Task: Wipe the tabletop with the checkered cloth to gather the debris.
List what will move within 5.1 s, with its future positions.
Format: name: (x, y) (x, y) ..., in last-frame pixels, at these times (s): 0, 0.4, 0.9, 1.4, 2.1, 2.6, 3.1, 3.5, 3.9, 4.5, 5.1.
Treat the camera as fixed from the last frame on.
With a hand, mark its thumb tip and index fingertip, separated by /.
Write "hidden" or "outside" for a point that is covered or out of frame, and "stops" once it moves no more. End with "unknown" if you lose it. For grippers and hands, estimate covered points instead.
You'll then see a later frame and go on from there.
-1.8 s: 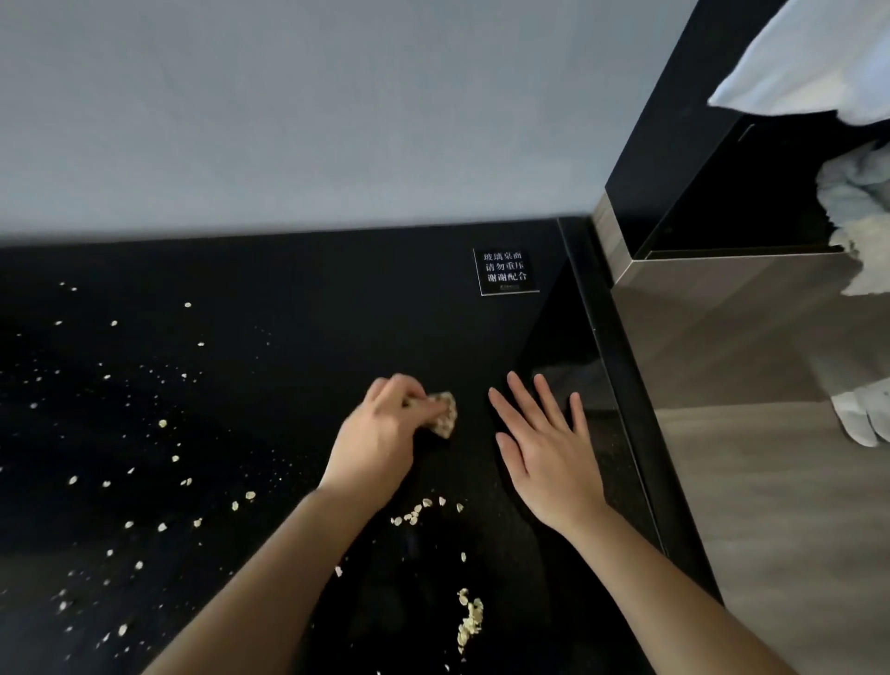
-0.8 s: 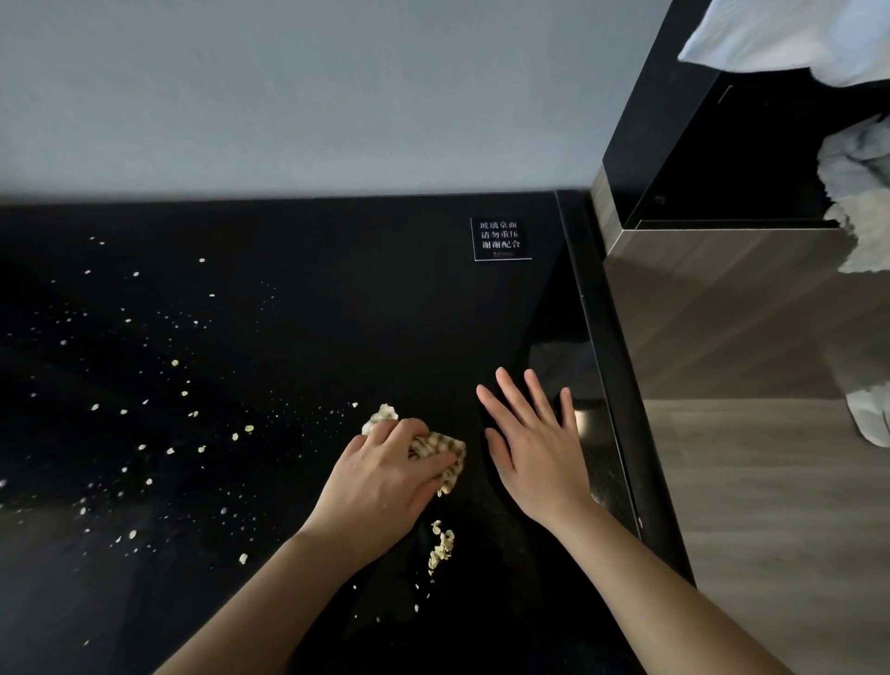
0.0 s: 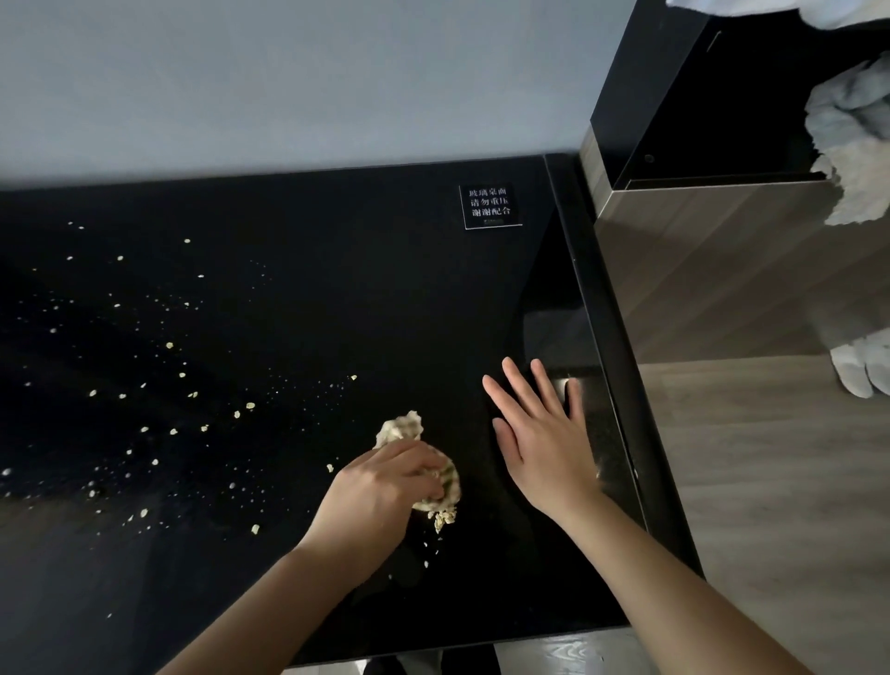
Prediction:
checkered cloth: (421, 462) (472, 495) (369, 516) (333, 550) (356, 466) (353, 393) (293, 430) (305, 353) (300, 311) (298, 175) (280, 277)
pile of oat flakes: (441, 516) (346, 490) (318, 474) (293, 491) stops
left hand: (409, 498)/(440, 506) (457, 528)/(490, 542) (350, 534)/(381, 553) (318, 578)/(326, 598) (338, 485)/(358, 504) (325, 399)/(357, 410) (270, 455)/(291, 465) (291, 371)/(317, 378) (279, 322)/(304, 318) (276, 188)/(292, 178) (263, 285)/(286, 287)
right hand: (499, 418)/(491, 379) (518, 460)/(517, 418) (488, 513)/(487, 464) (487, 514)/(487, 464) (461, 483)/(467, 435) (427, 428)/(440, 384) (426, 416)/(436, 372) (381, 365)/(392, 325) (370, 275)/(377, 242) (353, 202)/(359, 176) (331, 230)/(338, 200)

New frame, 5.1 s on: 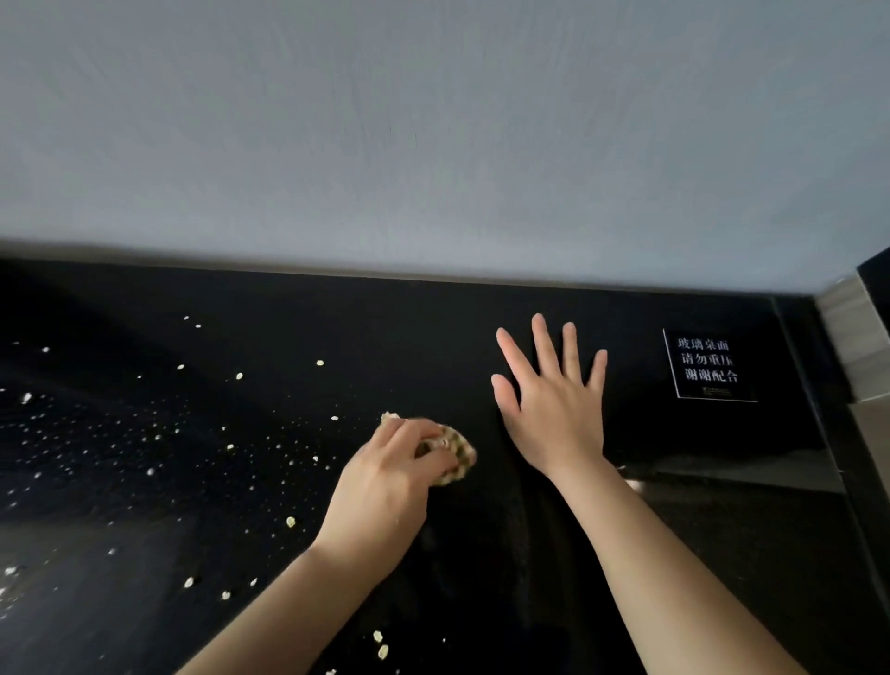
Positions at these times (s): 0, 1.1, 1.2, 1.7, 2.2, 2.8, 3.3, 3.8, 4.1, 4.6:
checkered cloth: (445, 451) (387, 386) (363, 340) (371, 304) (337, 372) (353, 443) (359, 402) (403, 587) (457, 495) outside
left hand: (426, 465)/(448, 462) (365, 401)/(387, 391) (339, 353)/(357, 345) (353, 331)/(372, 311) (318, 383)/(343, 381) (328, 467)/(352, 458) (339, 408)/(368, 387) (365, 597)/(402, 599) (430, 504)/(461, 488) outside
right hand: (500, 374)/(506, 329) (441, 384)/(451, 337) (427, 371)/(440, 325) (420, 347)/(434, 305) (418, 355)/(434, 311) (419, 395)/(436, 349) (446, 448)/(460, 398) (501, 513)/(504, 454) (522, 555)/(526, 493) (518, 638)/(525, 559)

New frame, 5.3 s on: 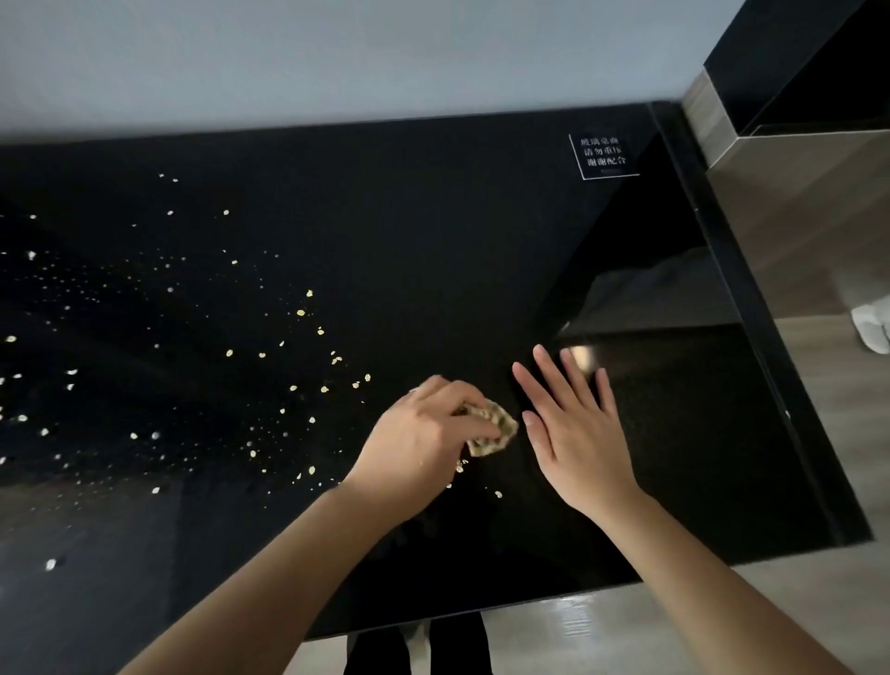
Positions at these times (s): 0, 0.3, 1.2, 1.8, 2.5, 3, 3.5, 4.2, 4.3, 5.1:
checkered cloth: (488, 427) (492, 465) (440, 500) (640, 495) (540, 529) (501, 558) (399, 538) (381, 468) (408, 450) (369, 359)
pile of oat flakes: (459, 469) (431, 470) (351, 472) (351, 472) (351, 472) (351, 472) (347, 481) (260, 466) stops
left hand: (450, 436)/(491, 434) (477, 495)/(501, 517) (421, 522)/(435, 551) (638, 535)/(665, 530) (537, 568)/(551, 525) (504, 596)/(523, 554) (394, 567)/(421, 524) (378, 498)/(399, 460) (405, 475)/(423, 445) (366, 397)/(388, 364)
right hand: (531, 411)/(524, 368) (543, 424)/(541, 376) (556, 433)/(560, 386) (690, 446)/(682, 399) (637, 481)/(631, 427) (561, 498)/(557, 443) (472, 502)/(485, 436) (435, 482)/(459, 431) (435, 483)/(459, 432) (428, 397)/(441, 352)

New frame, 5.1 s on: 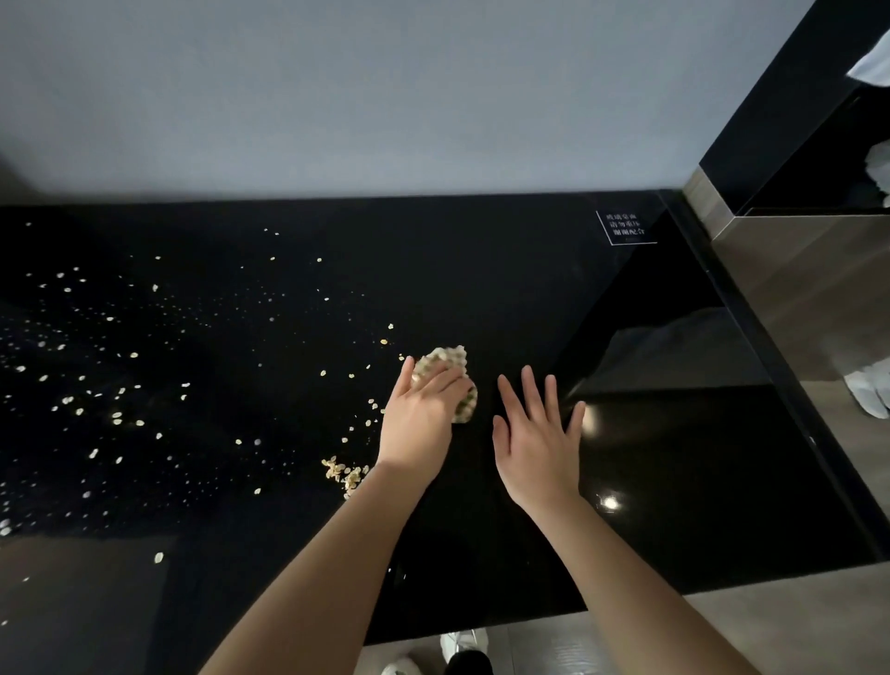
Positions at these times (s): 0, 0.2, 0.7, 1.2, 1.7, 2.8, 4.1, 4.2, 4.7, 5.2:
checkered cloth: (446, 381) (378, 397) (407, 320) (368, 330) (366, 313) (315, 213) (421, 212) (372, 213) (313, 199) (292, 219)
left hand: (441, 416)/(463, 385) (370, 430)/(394, 398) (404, 347)/(421, 321) (355, 344)/(372, 317) (360, 324)/(368, 310) (303, 220)/(304, 212) (402, 220)/(420, 205) (355, 222)/(370, 205) (303, 200)/(305, 191) (280, 227)/(290, 213)
right hand: (499, 415)/(505, 379) (496, 421)/(503, 378) (461, 349)/(463, 314) (452, 340)/(455, 302) (416, 304)/(425, 275) (400, 232)/(414, 213) (452, 231)/(458, 207) (428, 227)/(434, 202) (358, 232)/(370, 210) (359, 231)/(370, 210)

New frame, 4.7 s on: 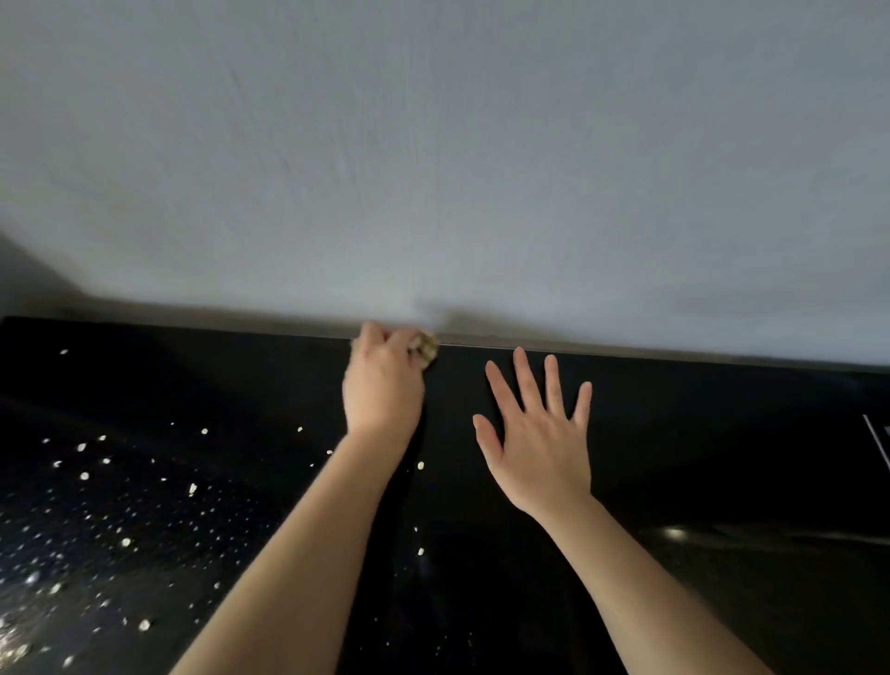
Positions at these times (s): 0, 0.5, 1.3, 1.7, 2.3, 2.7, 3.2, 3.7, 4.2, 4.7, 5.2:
checkered cloth: (419, 349) (388, 389) (426, 529) (421, 440) (411, 529) outside outside outside outside outside outside
left hand: (405, 352)/(409, 334) (370, 401)/(386, 379) (400, 535)/(431, 507) (401, 440)/(420, 404) (388, 535)/(410, 501) outside outside outside outside outside outside
right hand: (478, 414)/(495, 367) (481, 414)/(496, 368) (493, 470)/(513, 415) (506, 521)/(524, 461) (530, 603)/(543, 533) (533, 640)/(546, 557) outside/(551, 611) outside outside outside outside

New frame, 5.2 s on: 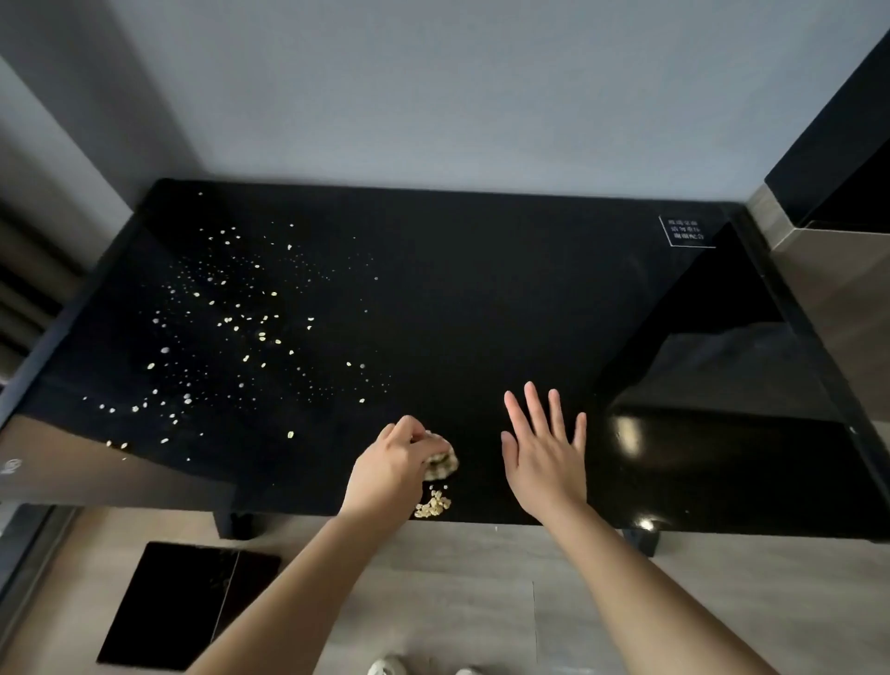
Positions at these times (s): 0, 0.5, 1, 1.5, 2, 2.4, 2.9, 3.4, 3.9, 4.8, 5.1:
checkered cloth: (438, 458) (401, 350) (370, 225) (384, 222) (387, 314) (388, 385) (425, 430) (476, 487) (455, 506) (392, 407) (388, 422)
left hand: (415, 467)/(445, 447) (389, 349)/(405, 331) (361, 220)/(370, 209) (369, 222)/(384, 209) (372, 325)/(392, 304) (368, 390)/(394, 373) (411, 424)/(437, 411) (447, 476)/(487, 484) (414, 515)/(423, 533) (380, 407)/(385, 427) (373, 441)/(384, 450)
right hand: (507, 431)/(513, 394) (465, 391)/(471, 361) (425, 266)/(436, 246) (420, 239)/(433, 224) (425, 317)/(435, 293) (442, 405)/(449, 373) (476, 435)/(471, 398) (525, 437)/(508, 410) (517, 446)/(510, 416) (475, 421)/(460, 387) (449, 411)/(443, 371)

